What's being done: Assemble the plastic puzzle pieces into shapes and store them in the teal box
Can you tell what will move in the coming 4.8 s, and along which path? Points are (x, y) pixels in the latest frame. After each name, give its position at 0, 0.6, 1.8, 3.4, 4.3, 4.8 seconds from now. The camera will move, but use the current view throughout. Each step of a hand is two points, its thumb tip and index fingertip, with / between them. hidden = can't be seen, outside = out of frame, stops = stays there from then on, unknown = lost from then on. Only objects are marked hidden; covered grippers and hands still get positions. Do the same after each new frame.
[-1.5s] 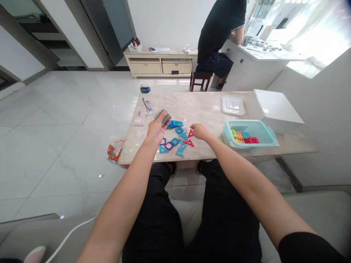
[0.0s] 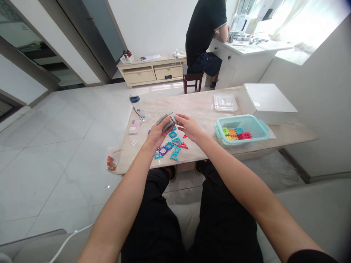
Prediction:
stack of gray puzzle pieces: (167, 121) (163, 125) (189, 129) hidden (239, 130) (240, 135)
left hand: (170, 118)/(169, 117) (168, 121)/(166, 119) (195, 124)/(193, 121) (218, 107)/(218, 106) (212, 106)/(211, 103) (210, 104)/(208, 104)
right hand: (174, 116)/(176, 116) (170, 116)/(171, 119) (186, 136)/(184, 124) unknown

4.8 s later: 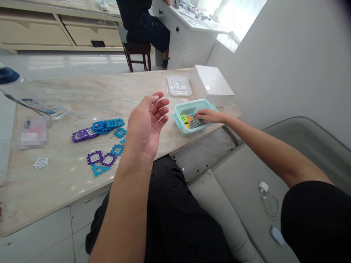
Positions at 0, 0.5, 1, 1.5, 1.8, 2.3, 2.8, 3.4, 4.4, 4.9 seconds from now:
small gray puzzle piece: hidden hidden hidden (131, 142) (130, 142) (127, 141) (131, 131) (168, 121) (197, 122) hidden
left hand: (161, 93)/(159, 92) (87, 81)/(96, 78) outside outside outside outside/(4, 143) (126, 126)/(127, 139) (166, 119)/(163, 125) (165, 117)/(165, 118) (157, 120)/(158, 121)
right hand: (196, 118)/(193, 120) (202, 103)/(198, 97) (123, 134)/(128, 129) (132, 138)/(137, 133) (127, 145)/(134, 135) (129, 144)/(132, 139) (134, 138)/(138, 128) (169, 128)/(165, 115) (199, 121)/(203, 121) (201, 118)/(203, 119)

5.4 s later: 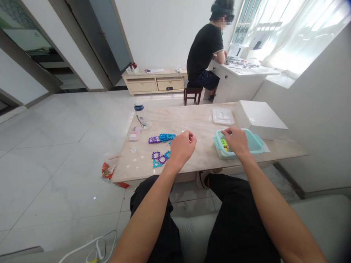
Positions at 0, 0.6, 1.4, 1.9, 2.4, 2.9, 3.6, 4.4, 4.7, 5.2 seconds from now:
pile of blue puzzle pieces: (167, 137) (167, 137) (168, 139) (176, 145) stops
left hand: (193, 137)/(193, 139) (183, 168)/(180, 163) (180, 172)/(176, 169) (180, 171)/(177, 168) (174, 167)/(166, 154) (173, 162)/(170, 150) (171, 144)/(169, 139) (165, 133)/(163, 132) (160, 132)/(159, 131) (168, 132)/(164, 131)
right hand: (223, 131)/(223, 134) (186, 138)/(186, 138) (167, 143)/(164, 137) (177, 147)/(173, 140) (188, 153)/(189, 155) (191, 145)/(189, 144) (181, 145)/(185, 142) (175, 145)/(175, 140) (186, 145)/(185, 142) (181, 151)/(177, 143)

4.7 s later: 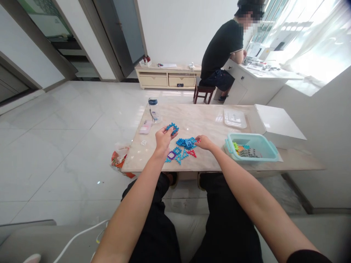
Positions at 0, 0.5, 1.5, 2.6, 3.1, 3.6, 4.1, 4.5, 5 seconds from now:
stack of blue square puzzle pieces: (172, 129) (178, 130) (187, 138) (190, 135) (190, 135) (189, 134) (174, 126) (180, 129) (175, 126)
left hand: (174, 127)/(172, 127) (183, 129)/(178, 127) (183, 137)/(184, 135) (189, 130)/(192, 135) (190, 132)/(192, 135) (189, 129)/(190, 133) (174, 120)/(174, 126) (183, 123)/(182, 128) (176, 120)/(178, 126)
right hand: (195, 143)/(194, 140) (190, 148)/(187, 141) (189, 143)/(187, 134) (188, 141)/(186, 133) (188, 141)/(186, 131) (188, 142)/(187, 128) (200, 142)/(198, 141) (196, 144)/(193, 138) (191, 143)/(193, 138)

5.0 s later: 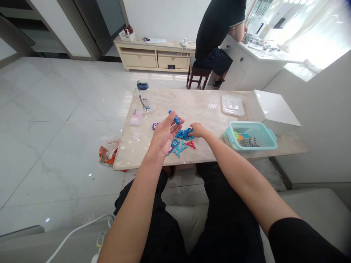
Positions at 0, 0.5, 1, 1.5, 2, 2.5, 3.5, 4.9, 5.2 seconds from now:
stack of blue square puzzle pieces: (174, 118) (181, 120) (195, 129) (197, 131) (195, 131) (195, 131) (186, 122) (188, 130) (189, 130)
left hand: (176, 110)/(177, 117) (189, 125)/(181, 117) (200, 138)/(196, 123) (203, 141)/(198, 126) (202, 143)/(197, 127) (200, 140)/(196, 125) (191, 123)/(188, 120) (188, 129)/(189, 130) (189, 129)/(191, 131)
right hand: (188, 134)/(190, 128) (185, 117)/(182, 123) (198, 131)/(190, 131) (199, 136)/(192, 135) (199, 135)/(192, 136) (201, 136)/(192, 136) (194, 129)/(192, 116) (187, 140)/(186, 127) (187, 140)/(186, 127)

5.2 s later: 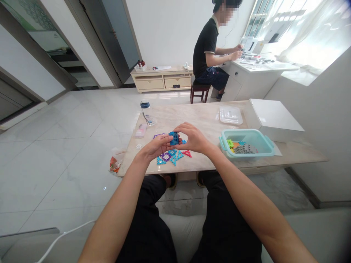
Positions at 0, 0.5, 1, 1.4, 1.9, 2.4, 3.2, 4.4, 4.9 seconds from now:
stack of blue square puzzle pieces: (174, 138) (175, 137) (174, 138) (174, 138) (174, 138) (174, 138) (174, 137) (160, 128) (157, 130)
left hand: (174, 137)/(178, 139) (174, 137)/(178, 138) (174, 137)/(178, 138) (174, 137)/(179, 138) (174, 137)/(179, 138) (175, 137)/(178, 138) (175, 136)/(178, 137) (160, 123)/(162, 128) (155, 126)/(162, 129)
right hand: (172, 146)/(171, 136) (174, 145)/(172, 135) (172, 147)/(172, 136) (172, 146)/(172, 136) (173, 145)/(171, 135) (173, 145)/(171, 135) (173, 145)/(172, 135) (191, 143)/(190, 141) (185, 147)/(182, 143)

